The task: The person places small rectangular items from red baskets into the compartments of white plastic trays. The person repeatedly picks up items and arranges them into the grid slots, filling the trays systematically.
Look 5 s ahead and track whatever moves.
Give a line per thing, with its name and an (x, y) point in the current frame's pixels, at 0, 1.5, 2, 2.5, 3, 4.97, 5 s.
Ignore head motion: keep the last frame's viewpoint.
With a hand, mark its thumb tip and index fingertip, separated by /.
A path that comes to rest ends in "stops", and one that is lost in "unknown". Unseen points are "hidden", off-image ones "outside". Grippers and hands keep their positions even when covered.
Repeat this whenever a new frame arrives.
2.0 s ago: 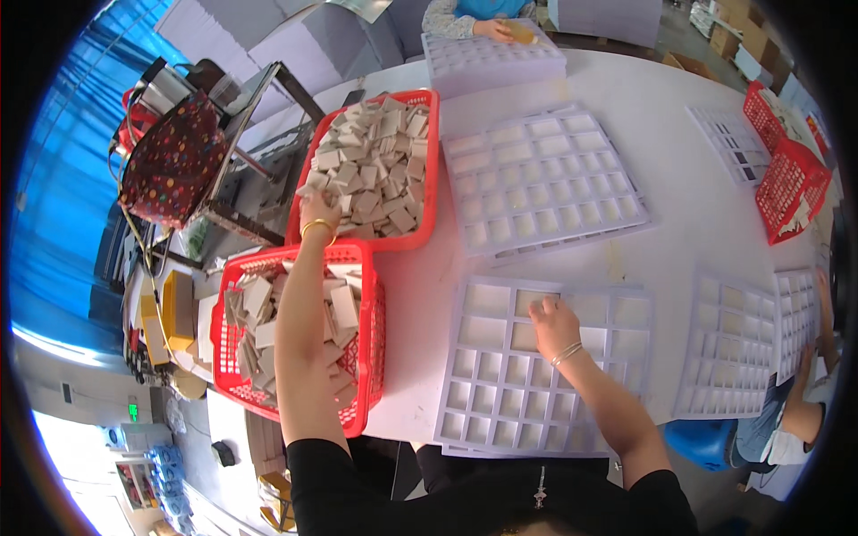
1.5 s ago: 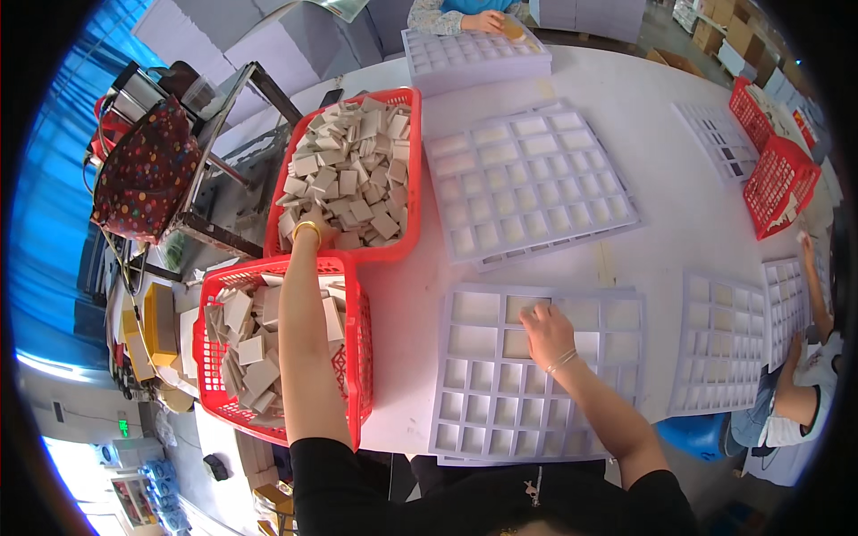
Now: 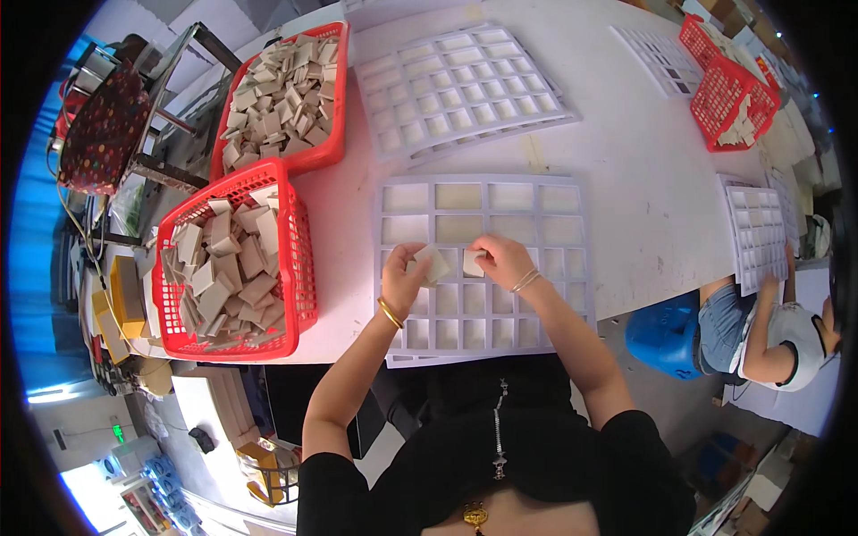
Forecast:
white compartment tray: (483, 265) (483, 265) (483, 265) (483, 265) (483, 265) (665, 232) (662, 232)
small beige tile: hidden (432, 244) (515, 239) (477, 303) (473, 301) hidden hidden
left hand: (427, 257)/(423, 246) (425, 255)/(428, 227) (323, 132)/(323, 123) (295, 114)/(273, 122) (425, 297)/(434, 283) (557, 289)/(549, 248) (547, 286)/(539, 245)
right hand: (480, 260)/(475, 252) (435, 251)/(434, 238) (527, 239)/(533, 227) (487, 297)/(483, 290) (480, 301)/(474, 290) (705, 237)/(727, 234) (696, 237)/(720, 231)

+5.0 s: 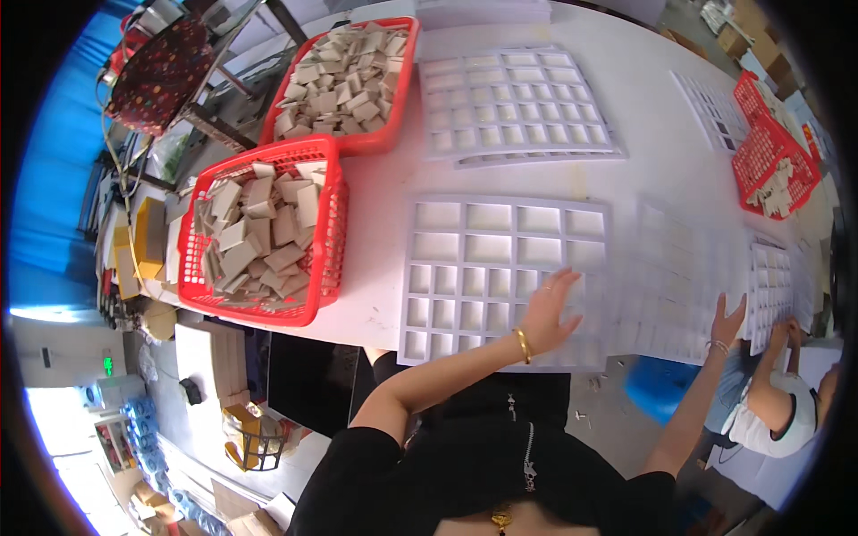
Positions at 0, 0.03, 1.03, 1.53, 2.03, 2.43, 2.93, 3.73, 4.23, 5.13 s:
large beige tile: hidden hidden (263, 227) (398, 253) (489, 223) (496, 218) (491, 218) (496, 218) (485, 223) (485, 223)
large beige tile: hidden hidden hidden hidden (548, 261) (559, 263) (508, 250) (483, 250) stops
left hand: (573, 317)/(574, 275) (565, 312)/(565, 271) (271, 244)/(251, 226) (400, 272)/(388, 229) (489, 244)/(481, 212) (497, 240)/(499, 205) (470, 237)/(494, 223) (470, 229)/(492, 231) (355, 113)/(344, 87) (350, 82)/(342, 82)
right hand: (723, 294)/(746, 295) (715, 293)/(739, 291) (592, 256)/(601, 232) (483, 287)/(482, 260) (558, 270)/(569, 251) (571, 271)/(579, 256) (525, 258)/(531, 242) (494, 260)/(493, 251) (491, 270)/(489, 258) (492, 268)/(490, 250)

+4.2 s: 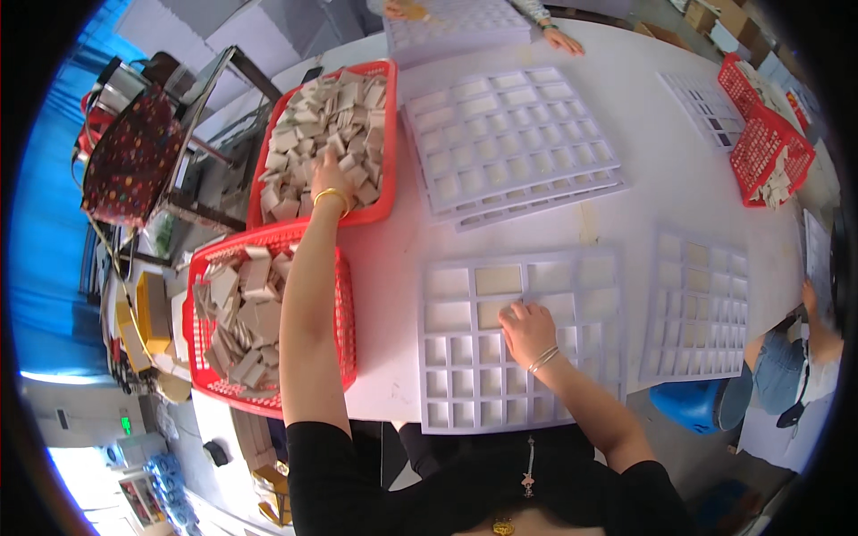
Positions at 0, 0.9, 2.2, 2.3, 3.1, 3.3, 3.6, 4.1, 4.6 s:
handful of small beige tiles: hidden (323, 158) (460, 366) (461, 365) (456, 370) (460, 369) (480, 369) (471, 387) (478, 381)
left hand: (347, 174)/(332, 147) (338, 146)/(329, 147) (457, 368)/(453, 358) (464, 367)/(459, 357) (454, 369)/(452, 363) (459, 369)/(458, 362) (476, 367)/(475, 360) (468, 389)/(467, 368) (474, 379)/(474, 375)
right hand: (509, 329)/(505, 317) (509, 326)/(506, 309) (486, 353)/(490, 336) (484, 363)/(487, 345) (534, 342)/(531, 335) (526, 341)/(526, 335) (517, 351)/(519, 339) (529, 374)/(526, 369) (500, 393)/(503, 376)

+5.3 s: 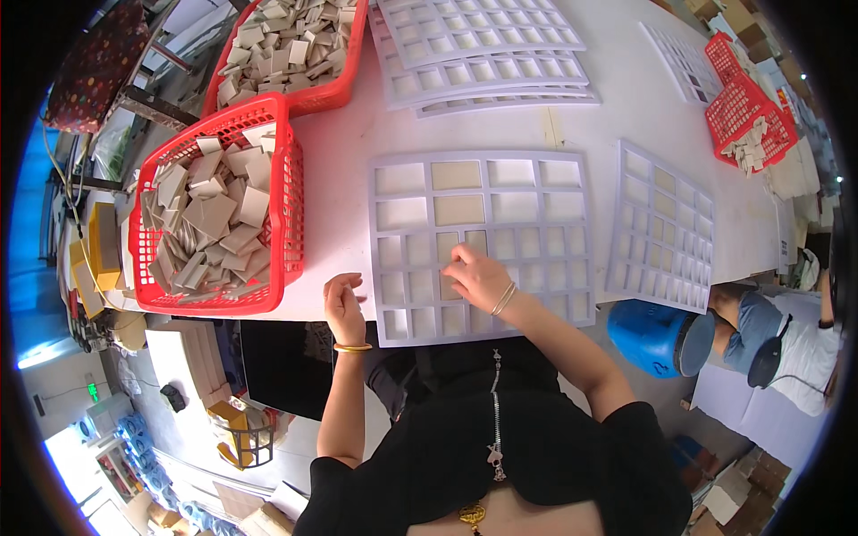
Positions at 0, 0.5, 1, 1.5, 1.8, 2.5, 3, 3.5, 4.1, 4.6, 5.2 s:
white compartment tray: (481, 247) (482, 246) (528, 229) (665, 242) (744, 229) stops
white compartment tray: (480, 24) (480, 24) (480, 24) (480, 24) (480, 24) (499, 85) (487, 168) stops
stack of white trays: (485, 78) (485, 78) (485, 78) (485, 78) (485, 78) (493, 179) (480, 286) (477, 295) stops
small beige tile: hidden hidden hidden hidden hidden hidden (374, 340) (475, 207) (455, 156) stops
large beige tile: hidden hidden hidden hidden hidden hidden hidden hidden (259, 173) (387, 115) (471, 130)
left hand: (347, 286)/(354, 273) (371, 272)/(365, 255) (416, 251)/(413, 234) (485, 185)/(477, 158) (382, 142)/(361, 132) (397, 220)/(388, 207) (350, 327)/(338, 312) (328, 207)/(304, 178) (269, 191)/(254, 182) (375, 154)/(364, 106) (476, 123)/(475, 115)
right hand: (455, 281)/(449, 274) (571, 245)/(595, 225) (642, 232)/(654, 227) (696, 201)/(717, 197) (605, 113)/(617, 110) (614, 191)/(613, 195) (596, 271)/(605, 254) (497, 210)/(504, 199) (463, 150)/(460, 144) (446, 130)/(449, 105) (548, 75)/(550, 68)

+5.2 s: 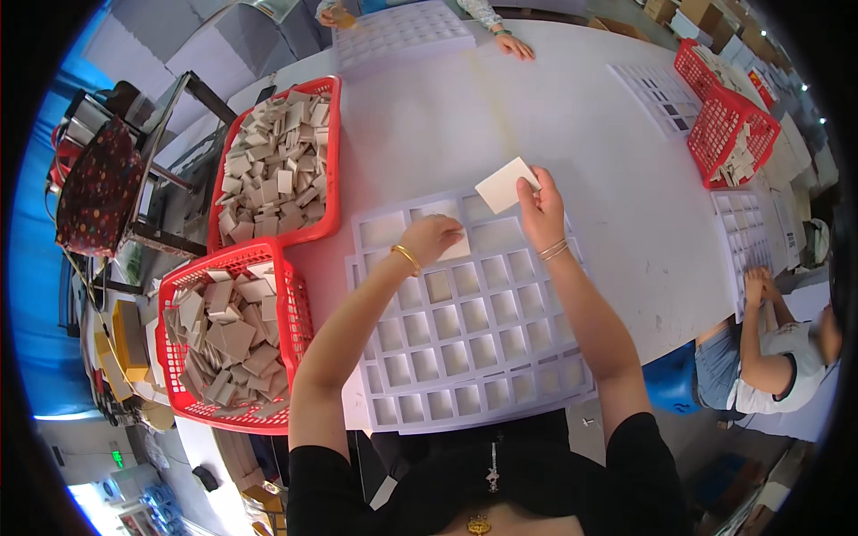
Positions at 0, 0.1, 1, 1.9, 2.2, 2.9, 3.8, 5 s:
large beige tile: (507, 185) (508, 180) (429, 218) stops
handful of small beige tiles: hidden hidden hidden hidden hidden (431, 249) (415, 295) (448, 314)
left hand: (458, 238)/(458, 228) (455, 239)/(459, 223) (405, 231)/(413, 223) (302, 192)/(296, 188) (302, 226)/(294, 221) (421, 247)/(439, 238) (409, 298)/(414, 293) (444, 307)/(446, 300)
right hand: (518, 180)/(520, 169) (525, 177)/(530, 162) (447, 222)/(442, 218) (448, 230)/(447, 230) (455, 224)/(454, 220) (442, 274)/(434, 230) (471, 266)/(466, 257) (478, 300)/(476, 290)

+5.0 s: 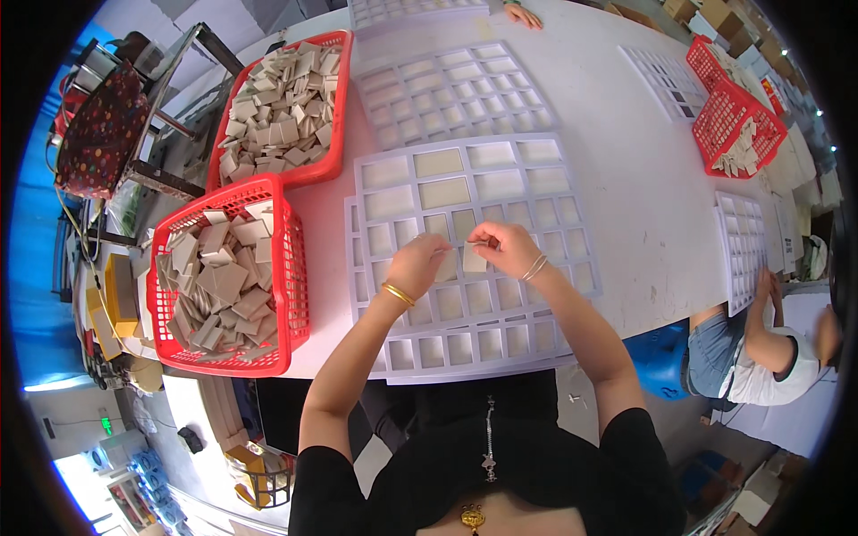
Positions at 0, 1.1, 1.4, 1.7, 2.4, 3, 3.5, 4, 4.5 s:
white compartment tray: (472, 230) (472, 230) (471, 230) (539, 226) (657, 271) stops
large beige tile: hidden hidden hidden hidden hidden hidden hidden (401, 301) (416, 210)
large beige tile: hidden hidden hidden hidden hidden hidden hidden (424, 297) (532, 227)
left hand: (441, 253)/(443, 247) (367, 286)/(359, 271) (371, 283)/(360, 274) (440, 288)/(429, 270) (453, 308)/(455, 284) (283, 303)/(259, 299) (214, 283)/(209, 283) (395, 291)/(390, 288) (399, 206)/(392, 198)
right hand: (476, 249)/(474, 239) (536, 250)/(544, 222) (593, 255)/(596, 250) (657, 275)/(656, 270) (671, 253)/(683, 241) (630, 240)/(635, 222) (589, 256)/(592, 238) (427, 266)/(419, 268) (552, 234)/(560, 213)

